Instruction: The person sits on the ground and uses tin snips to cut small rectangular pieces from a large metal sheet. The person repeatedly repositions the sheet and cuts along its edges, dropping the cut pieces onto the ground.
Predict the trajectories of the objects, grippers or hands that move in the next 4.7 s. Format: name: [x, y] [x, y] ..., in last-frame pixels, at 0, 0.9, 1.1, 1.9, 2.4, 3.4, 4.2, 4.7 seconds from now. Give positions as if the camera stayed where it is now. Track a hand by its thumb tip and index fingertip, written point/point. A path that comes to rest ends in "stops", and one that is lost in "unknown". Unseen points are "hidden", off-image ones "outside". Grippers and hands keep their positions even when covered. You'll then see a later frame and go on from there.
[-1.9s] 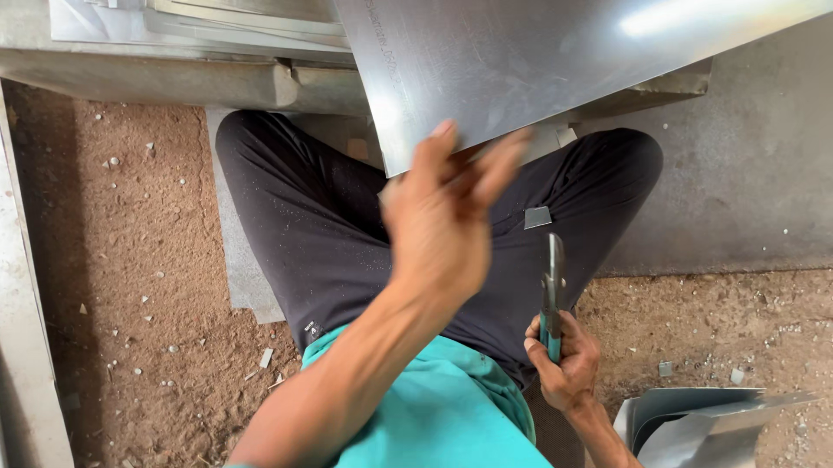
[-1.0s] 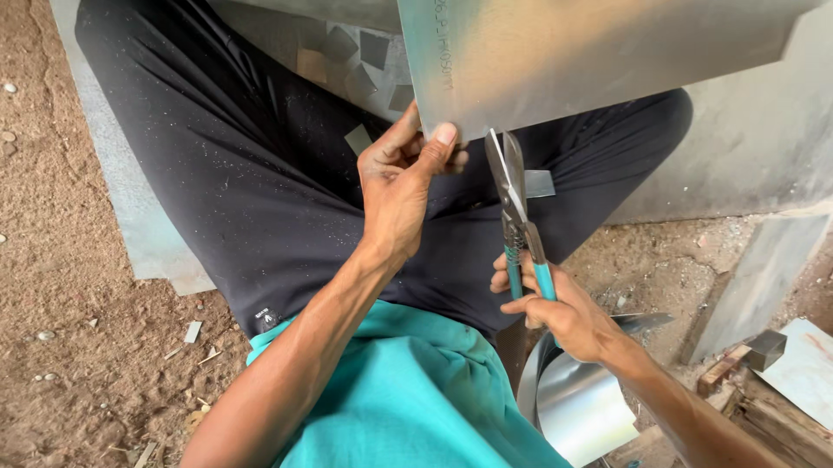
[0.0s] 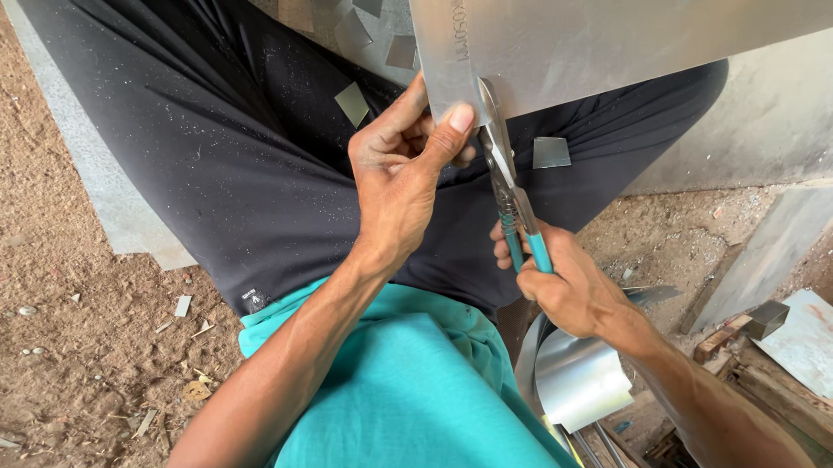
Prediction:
tin snips with teal handles: [508, 182] [545, 218] [619, 237] [633, 167] [642, 160] [525, 266] [508, 231] [510, 222]
large metal sheet: [586, 45] [504, 38] [488, 23] [415, 21] [402, 24] outside outside outside
left hand: [462, 118]/[439, 60] [467, 34]/[486, 84] [618, 82]/[612, 118] [684, 66]/[680, 57] [685, 66]/[681, 59] outside [602, 200]/[543, 82] unknown
right hand: [524, 275]/[497, 239] [572, 290]/[546, 263] [591, 305]/[576, 243] [575, 251]/[576, 201] [585, 243]/[576, 221] [518, 285]/[531, 273] [510, 276]/[526, 257] [510, 268]/[514, 250]

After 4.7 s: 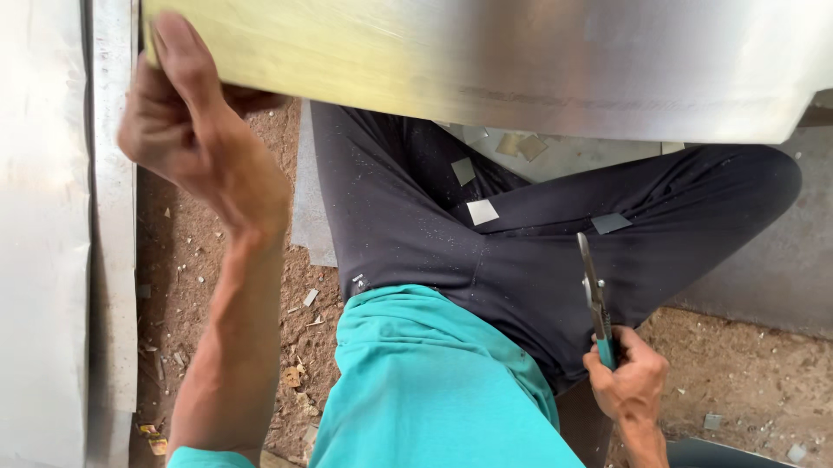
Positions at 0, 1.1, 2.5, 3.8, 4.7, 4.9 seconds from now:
tin snips with teal handles: [595, 302] [484, 220] [630, 332] [616, 343] [585, 328] [593, 306]
large metal sheet: [495, 62] [535, 109] [592, 154] [618, 140] [644, 122] [726, 86]
left hand: [195, 63]/[221, 61] [442, 154]/[440, 150] [671, 256]/[659, 257] [723, 245]/[691, 250] [456, 27]/[436, 39] outside
right hand: [589, 347]/[597, 332] [507, 297]/[480, 267] [575, 393]/[572, 343] [601, 393]/[611, 380] [563, 368]/[560, 363] [567, 361]/[562, 357]

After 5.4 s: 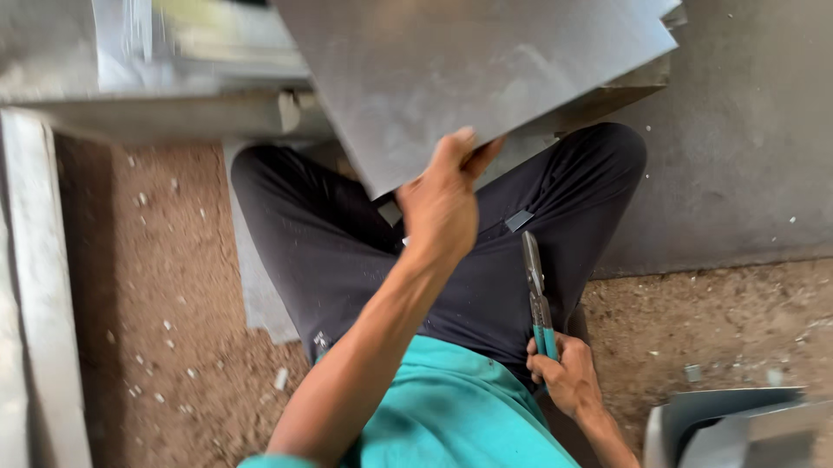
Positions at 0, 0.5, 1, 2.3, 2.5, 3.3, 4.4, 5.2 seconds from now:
tin snips with teal handles: [538, 296] [524, 285] [484, 273] [474, 260] [504, 271] [615, 265] [563, 353] [471, 329]
large metal sheet: [462, 72] [441, 104] [465, 141] [462, 152] [473, 160] [431, 170] [411, 142] [385, 86]
left hand: [457, 129]/[459, 130] [375, 181]/[388, 168] [396, 217]/[392, 219] [381, 194]/[381, 216] [388, 168]/[402, 202] [598, 192]/[604, 199] [607, 161]/[604, 169] [288, 168]/[293, 173]
right hand: [535, 358]/[530, 355] [534, 348]/[525, 344] [514, 347]/[487, 315] [504, 315]/[502, 316] [542, 327]/[523, 317] [578, 331]/[578, 292] [546, 359]/[554, 359] [499, 169]/[483, 190]

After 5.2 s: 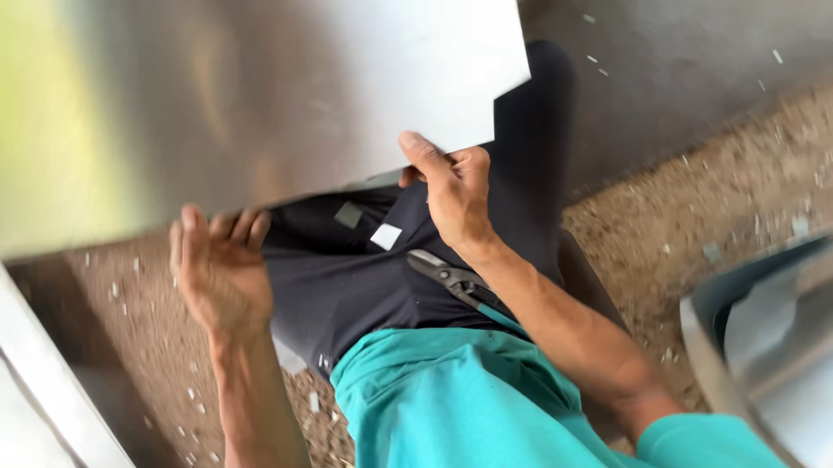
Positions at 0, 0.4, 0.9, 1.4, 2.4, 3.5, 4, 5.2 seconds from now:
tin snips with teal handles: [462, 285] [462, 285] [462, 285] [452, 287] [487, 184] [400, 212] [401, 211] [516, 207]
large metal sheet: [260, 97] [577, 138] [771, 328] stops
large metal sheet: hidden hidden hidden hidden outside [308, 114] [301, 107] [356, 122]
left hand: [202, 221]/[211, 222] [543, 233]/[547, 222] [718, 386]/[751, 363] [312, 190]/[308, 173] [197, 33]/[214, 50] [295, 204]/[298, 204] [238, 160]/[262, 192] [481, 149]/[481, 148]
right hand: [418, 140]/[412, 165] [774, 278]/[766, 317] outside [477, 325]/[495, 283] [495, 258]/[481, 240] [442, 247]/[413, 241] [443, 241]/[443, 244] [513, 275]/[497, 247]

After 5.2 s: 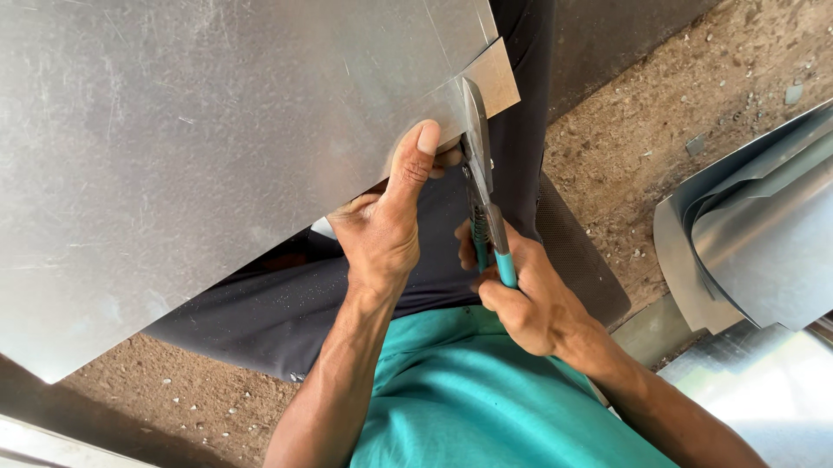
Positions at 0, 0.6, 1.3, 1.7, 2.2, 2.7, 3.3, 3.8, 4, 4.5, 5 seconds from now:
tin snips with teal handles: [483, 182] [528, 183] [478, 194] [433, 210] [415, 212] [424, 199] [542, 164] [493, 158] [489, 154] [569, 163] [496, 178]
large metal sheet: [221, 137] [176, 158] [294, 89] [314, 101] [316, 129] [309, 130] [223, 174] [221, 181] [215, 174] [180, 174] [153, 185]
left hand: [428, 142]/[427, 127] [465, 84]/[435, 90] [193, 243]/[222, 247] [273, 224]/[287, 203] [285, 224]/[294, 213] [221, 174]/[251, 203] [410, 125]/[429, 113] [422, 122]/[429, 96] [419, 122]/[425, 98] [460, 96]/[452, 57] outside
right hand: [489, 289]/[465, 243] [540, 256]/[541, 231] [502, 268]/[488, 261] [474, 298]/[440, 249] [456, 307]/[428, 254] [464, 275]/[462, 268] [525, 263]/[496, 207] [491, 264]/[473, 219] [489, 256]/[481, 242] [540, 238]/[537, 227] [501, 248]/[487, 238]

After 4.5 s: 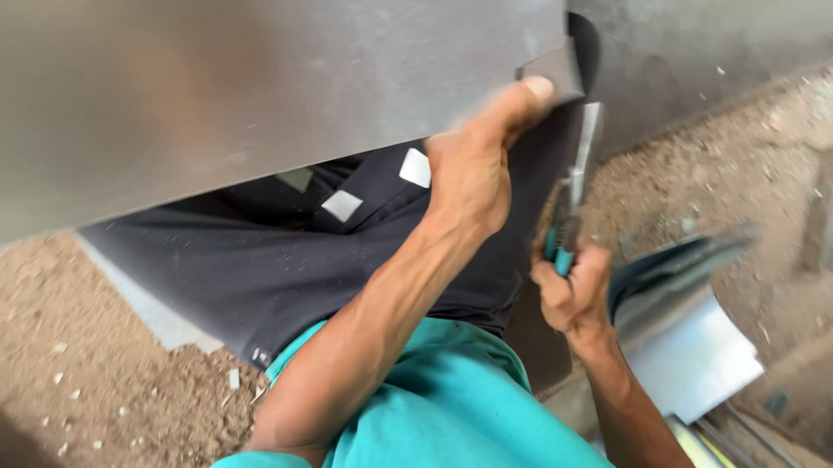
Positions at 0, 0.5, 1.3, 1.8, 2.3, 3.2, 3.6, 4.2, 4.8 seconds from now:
tin snips with teal handles: [571, 195] [500, 204] [358, 241] [305, 261] [269, 256] [272, 249] [491, 210] [505, 249] [500, 231]
large metal sheet: [260, 88] [250, 78] [282, 67] [265, 94] [247, 103] [266, 98] [255, 101] [406, 80] [393, 74]
left hand: [533, 96]/[520, 77] outside [163, 194]/[192, 172] [152, 241]/[151, 235] [158, 242]/[147, 238] outside/[58, 198] [339, 146]/[363, 163] [517, 171]/[510, 167] [506, 170]/[501, 166]
right hand: [537, 254]/[533, 247] [490, 268]/[478, 258] [422, 316]/[375, 290] [372, 328]/[313, 304] [334, 331]/[278, 305] [351, 315]/[349, 314] [504, 290]/[467, 263] [487, 328]/[467, 278] [487, 306]/[471, 272]

